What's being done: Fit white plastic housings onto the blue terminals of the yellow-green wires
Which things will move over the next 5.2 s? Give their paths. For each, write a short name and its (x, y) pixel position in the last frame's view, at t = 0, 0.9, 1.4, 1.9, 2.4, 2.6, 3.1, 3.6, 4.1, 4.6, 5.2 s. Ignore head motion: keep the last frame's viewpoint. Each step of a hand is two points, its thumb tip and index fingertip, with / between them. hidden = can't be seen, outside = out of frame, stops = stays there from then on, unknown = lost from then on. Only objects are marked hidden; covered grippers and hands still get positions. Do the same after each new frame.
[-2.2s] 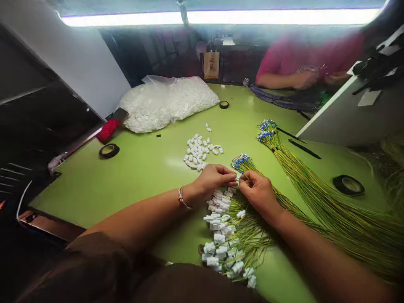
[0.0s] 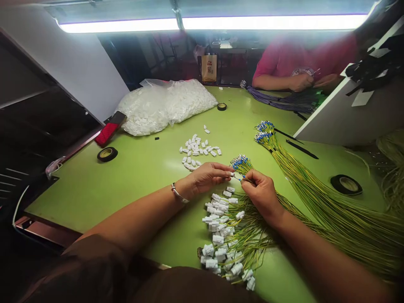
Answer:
white plastic housing: (232, 174) (236, 182) (234, 181) (230, 189) (230, 189) (230, 189) (230, 189) hidden hidden hidden hidden
white plastic housing: hidden hidden hidden hidden hidden (229, 170) (231, 176) (235, 179) (234, 184) stops
left hand: (233, 175)/(234, 171) (238, 179)/(232, 180) (238, 181)/(233, 183) (207, 166)/(208, 164) (222, 167)/(227, 163) (232, 170)/(230, 168) (233, 177)/(234, 173) (235, 179)/(234, 176) (236, 177)/(232, 179) (237, 179)/(231, 180) (237, 180)/(232, 181)
right hand: (244, 183)/(247, 187) (241, 185)/(245, 189) (238, 185)/(242, 189) (238, 181)/(238, 177) (239, 181)/(238, 185) (241, 184)/(239, 189) (242, 184)/(238, 188) (241, 185)/(238, 191) (239, 185)/(239, 190) (239, 186)/(237, 192) (239, 187)/(236, 193)

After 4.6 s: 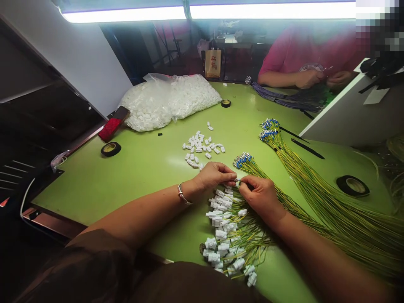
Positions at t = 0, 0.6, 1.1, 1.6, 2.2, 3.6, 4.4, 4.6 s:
bunch of yellow-green wires with blue terminals: (285, 199) (285, 199) (291, 202) (286, 202) (284, 203) (289, 206) stops
left hand: (242, 177)/(235, 178) (242, 178)/(236, 179) (238, 206)/(236, 206) (237, 211)/(240, 214) (229, 204)/(227, 209) (215, 159)/(218, 159) (236, 168)/(235, 173) (238, 172)/(234, 178)
right hand: (243, 184)/(241, 191) (242, 185)/(239, 191) (248, 174)/(249, 173) (239, 179)/(241, 181) (237, 179)/(238, 183) (243, 178)/(247, 183) stops

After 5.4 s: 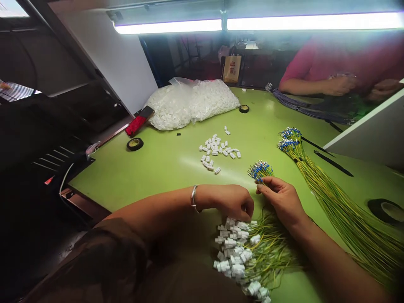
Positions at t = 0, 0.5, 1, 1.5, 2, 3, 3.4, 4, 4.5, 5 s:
white plastic housing: hidden hidden hidden hidden (245, 178) (249, 185) (248, 188) (236, 194) stops
white plastic housing: hidden hidden hidden hidden hidden hidden hidden hidden (225, 172) (247, 180)
bunch of yellow-green wires with blue terminals: (309, 221) (309, 219) (308, 218) (308, 218) (310, 219) (306, 216) (304, 214) (308, 220) (307, 217) (306, 215)
left hand: (245, 217)/(247, 219) (221, 168)/(221, 171) (221, 170)/(220, 169) (227, 172)/(231, 174) (252, 174)/(248, 179) (256, 184)/(253, 186) (254, 189)/(248, 191) (221, 166)/(216, 165) (228, 173)/(233, 169) (250, 182)/(250, 170)
right hand: (257, 185)/(258, 184) (256, 186)/(257, 185) (260, 188)/(262, 191) (260, 188)/(262, 191) (261, 187)/(261, 191) (259, 193)/(258, 194) (256, 192)/(255, 194) (257, 187)/(258, 189) stops

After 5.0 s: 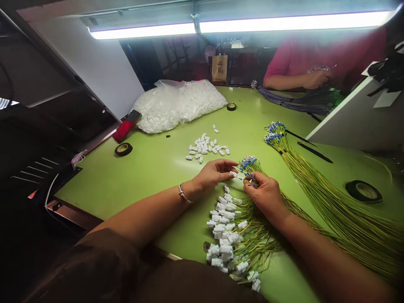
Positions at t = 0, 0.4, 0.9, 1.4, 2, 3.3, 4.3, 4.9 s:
white plastic housing: hidden hidden hidden hidden hidden (233, 176) (239, 174) (242, 177)
left hand: (237, 176)/(237, 166) (238, 179)/(237, 171) (240, 178)/(237, 174) (243, 180)/(241, 176) (237, 188)/(238, 185) (233, 173)/(232, 175) (236, 169)/(234, 173) (243, 172)/(237, 176)

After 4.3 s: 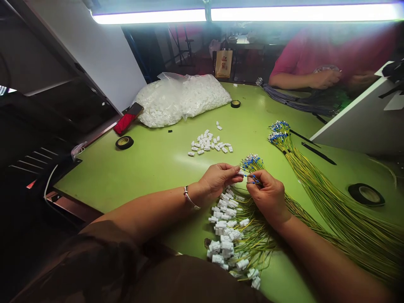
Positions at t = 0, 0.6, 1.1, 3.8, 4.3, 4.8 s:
bunch of yellow-green wires with blue terminals: (293, 205) (292, 205) (294, 206) (303, 206) (323, 211) (309, 215)
left hand: (240, 167)/(237, 171) (247, 170)/(241, 174) (246, 176)/(240, 178) unknown
right hand: (250, 182)/(250, 181) (249, 182)/(249, 182) (249, 177)/(249, 179) (253, 175)/(256, 174) (264, 191)/(262, 186) (248, 186)/(245, 182)

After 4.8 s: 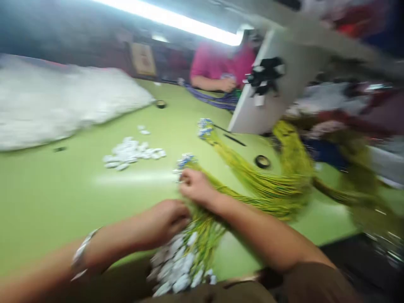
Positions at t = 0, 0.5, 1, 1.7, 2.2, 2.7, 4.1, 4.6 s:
white plastic housing: hidden hidden hidden (168, 178) (171, 181) (172, 181) hidden (151, 191)
bunch of yellow-green wires with blue terminals: (230, 194) (214, 188) (219, 190) (218, 190) (219, 190) stops
right hand: (181, 188)/(178, 185) (174, 184)/(177, 185) (179, 183)/(181, 184) (180, 183)/(183, 186) (179, 184)/(183, 188) (180, 184)/(183, 185) (178, 177)/(182, 177) (178, 177)/(180, 181)

